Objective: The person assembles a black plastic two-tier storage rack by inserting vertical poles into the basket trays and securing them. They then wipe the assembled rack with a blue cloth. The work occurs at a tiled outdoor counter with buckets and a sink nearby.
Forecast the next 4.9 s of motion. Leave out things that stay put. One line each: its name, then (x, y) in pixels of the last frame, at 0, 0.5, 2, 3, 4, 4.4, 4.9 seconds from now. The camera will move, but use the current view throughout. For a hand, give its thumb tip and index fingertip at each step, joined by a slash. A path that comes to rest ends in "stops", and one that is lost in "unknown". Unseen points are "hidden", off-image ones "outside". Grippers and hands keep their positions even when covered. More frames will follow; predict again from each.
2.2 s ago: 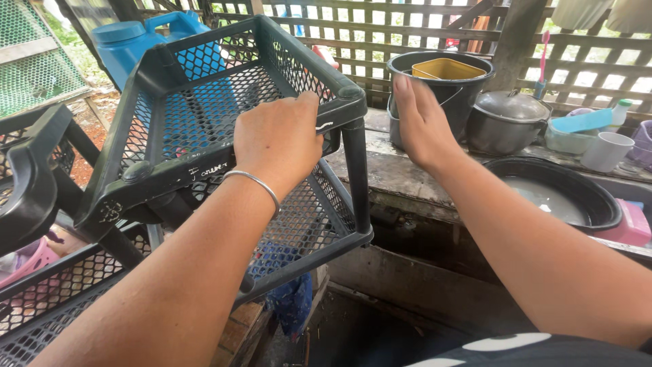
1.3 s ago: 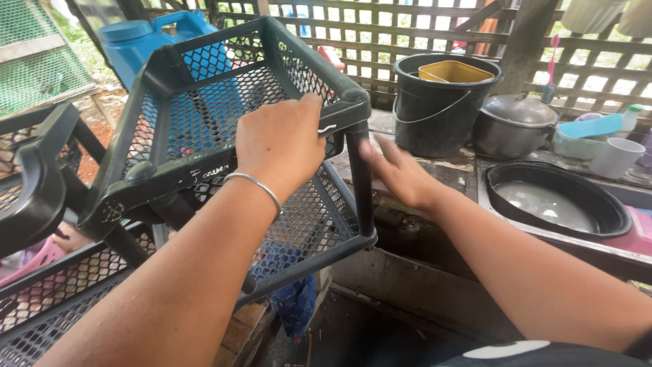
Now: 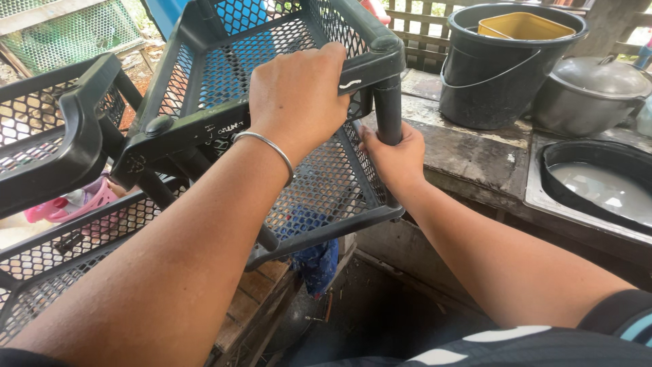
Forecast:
black plastic two-tier rack with white writing: (270, 117) (277, 118) (286, 115) (260, 124) (295, 131) (293, 125) (312, 92)
left hand: (341, 89)/(332, 73) (344, 85)/(338, 68) (384, 108)/(372, 96) (317, 118)/(319, 81) (272, 228)/(232, 197) (272, 196)/(262, 185) (340, 115)/(321, 107)
right hand: (361, 129)/(372, 139) (360, 138)/(372, 150) (405, 164)/(415, 110) (400, 154)/(414, 140) (389, 198)/(410, 183) (393, 222)/(434, 185) (363, 244)/(350, 197)

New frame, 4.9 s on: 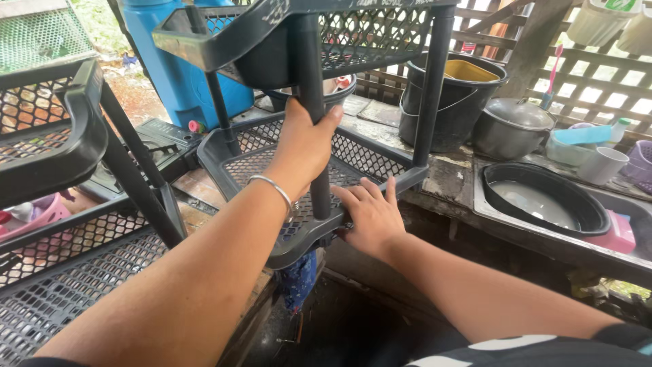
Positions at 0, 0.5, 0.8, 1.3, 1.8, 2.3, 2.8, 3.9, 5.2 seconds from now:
black plastic two-tier rack with white writing: (311, 97) (375, 99) (391, 112) (393, 116) (394, 126) (396, 129) (412, 128) (368, 117) (337, 98)
left hand: (338, 112)/(320, 108) (283, 134)/(241, 118) (305, 114)/(290, 127) (320, 97)/(287, 99) (345, 139)/(257, 106) (355, 146)/(271, 115) (288, 88)/(262, 96) (266, 73)/(285, 72) (315, 40)/(330, 40)
right hand: (348, 233)/(336, 191) (337, 206)/(335, 193) (328, 197)/(335, 191) (320, 183)/(329, 179) (325, 198)/(328, 190) (357, 229)/(372, 191) (323, 182)/(329, 159) (438, 45)/(421, 51) (446, 181)/(436, 185)

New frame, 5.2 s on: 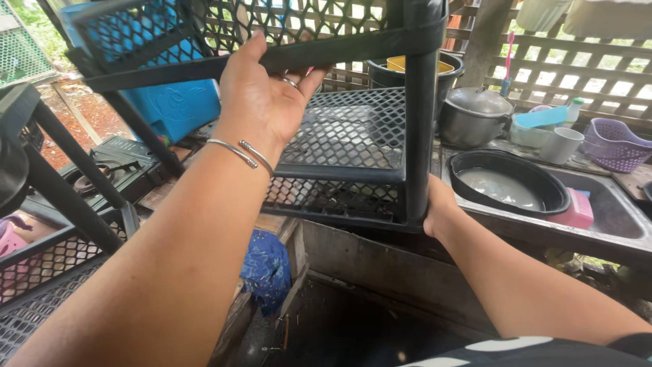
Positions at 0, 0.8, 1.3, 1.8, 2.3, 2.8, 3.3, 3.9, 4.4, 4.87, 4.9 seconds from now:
black plastic two-tier rack with white writing: (295, 102) (283, 132) (282, 152) (290, 159) (287, 157) (276, 97) (304, 62) (295, 55) (256, 89) (274, 90) (275, 91)
left hand: (257, 43)/(276, 41) (268, 102)/(284, 105) (290, 126)/(304, 125) (300, 137)/(312, 136) (307, 130)/(317, 131) (254, 50)/(267, 56) (187, 101)/(203, 96) (147, 157)/(191, 160) (140, 155)/(170, 172) (95, 160)/(135, 151) (92, 158)/(136, 149)
right hand: (421, 175)/(412, 180) (409, 211)/(418, 205) (402, 228)/(399, 220) (401, 234)/(395, 231) (397, 232)/(393, 234) (404, 167)/(389, 175) (426, 106)/(420, 120) (412, 76)/(419, 84) (373, 73)/(399, 77) (401, 65)/(408, 50) (401, 66)/(410, 51)

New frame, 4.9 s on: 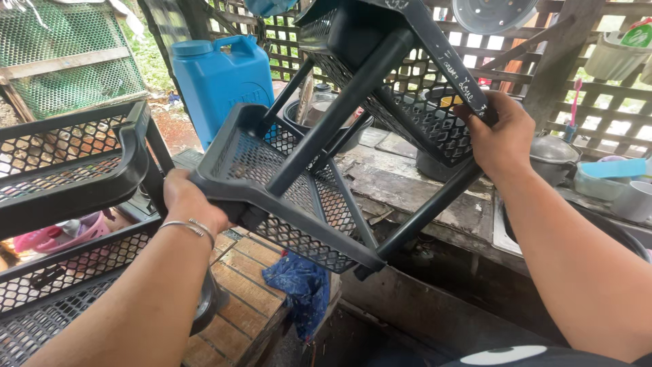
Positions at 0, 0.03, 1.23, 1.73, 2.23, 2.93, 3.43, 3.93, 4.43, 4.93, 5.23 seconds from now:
black plastic two-tier rack with white writing: (341, 127) (342, 128) (366, 147) (340, 151) (348, 131) (369, 143) (415, 128) (418, 125) (439, 93) (398, 111) (402, 117)
left hand: (189, 169)/(219, 165) (189, 168)/(220, 164) (269, 190)/(269, 197) (290, 231)/(296, 234) (299, 223)/(291, 228) (270, 152)/(267, 179) (293, 103)/(300, 120) (310, 109)/(316, 117) (304, 86)/(307, 95) (294, 98)/(301, 103) (295, 113)/(298, 116)
right hand: (463, 115)/(472, 102) (463, 116)/(474, 104) (397, 104)/(398, 109) (376, 104)/(382, 107) (421, 96)/(426, 104) (452, 133)/(454, 146) (460, 150)/(465, 157) (464, 147)/(465, 153) (461, 133)/(477, 126) (477, 162)/(483, 161) (473, 180)/(475, 180)

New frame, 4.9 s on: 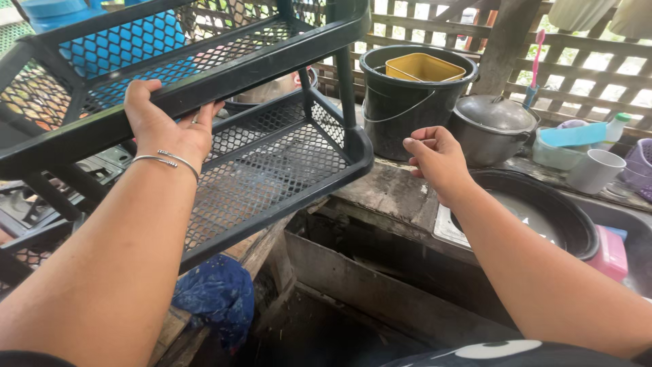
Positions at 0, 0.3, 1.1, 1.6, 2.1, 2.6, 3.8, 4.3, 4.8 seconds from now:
black plastic two-tier rack with white writing: (209, 117) (194, 136) (170, 149) (170, 149) (170, 149) (170, 149) (102, 151) (153, 149) (225, 128)
left hand: (154, 79)/(178, 82) (157, 101)/(173, 101) (202, 167)/(231, 190) (388, 143)/(373, 136) (385, 237)/(372, 185) (318, 170)/(305, 162) (134, 189)/(107, 176) (144, 184)/(110, 169) (126, 194)/(120, 174)
right hand: (407, 142)/(415, 139) (403, 163)/(407, 163) (339, 140)/(328, 131) (319, 197)/(318, 202) (291, 201)/(273, 172) (281, 182)/(265, 143) (162, 239)/(114, 185) (308, 174)/(317, 171) (331, 204)/(336, 211)

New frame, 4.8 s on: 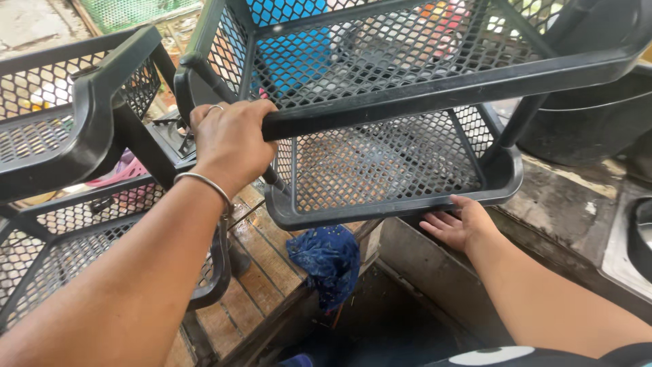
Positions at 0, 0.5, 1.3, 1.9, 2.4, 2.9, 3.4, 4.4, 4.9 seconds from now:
black plastic two-tier rack with white writing: (392, 97) (411, 60) (409, 63) (406, 67) (369, 85) (362, 101) (362, 101) (376, 98) (257, 132)
left hand: (274, 145)/(272, 123) (277, 82)/(279, 59) (293, 88)/(299, 64) (243, 92)/(186, 55) (230, 106)/(199, 83) (283, 175)/(302, 194) (395, 257)/(405, 232) (202, 103)/(171, 94) (77, 142)/outside
right hand: (452, 198)/(452, 205) (468, 162)/(460, 172) (451, 181)/(442, 187) (508, 129)/(534, 130) (457, 118)/(457, 117) (339, 154)/(332, 148) (308, 236)/(290, 203) (339, 132)/(337, 84) (172, 185)/(167, 150)

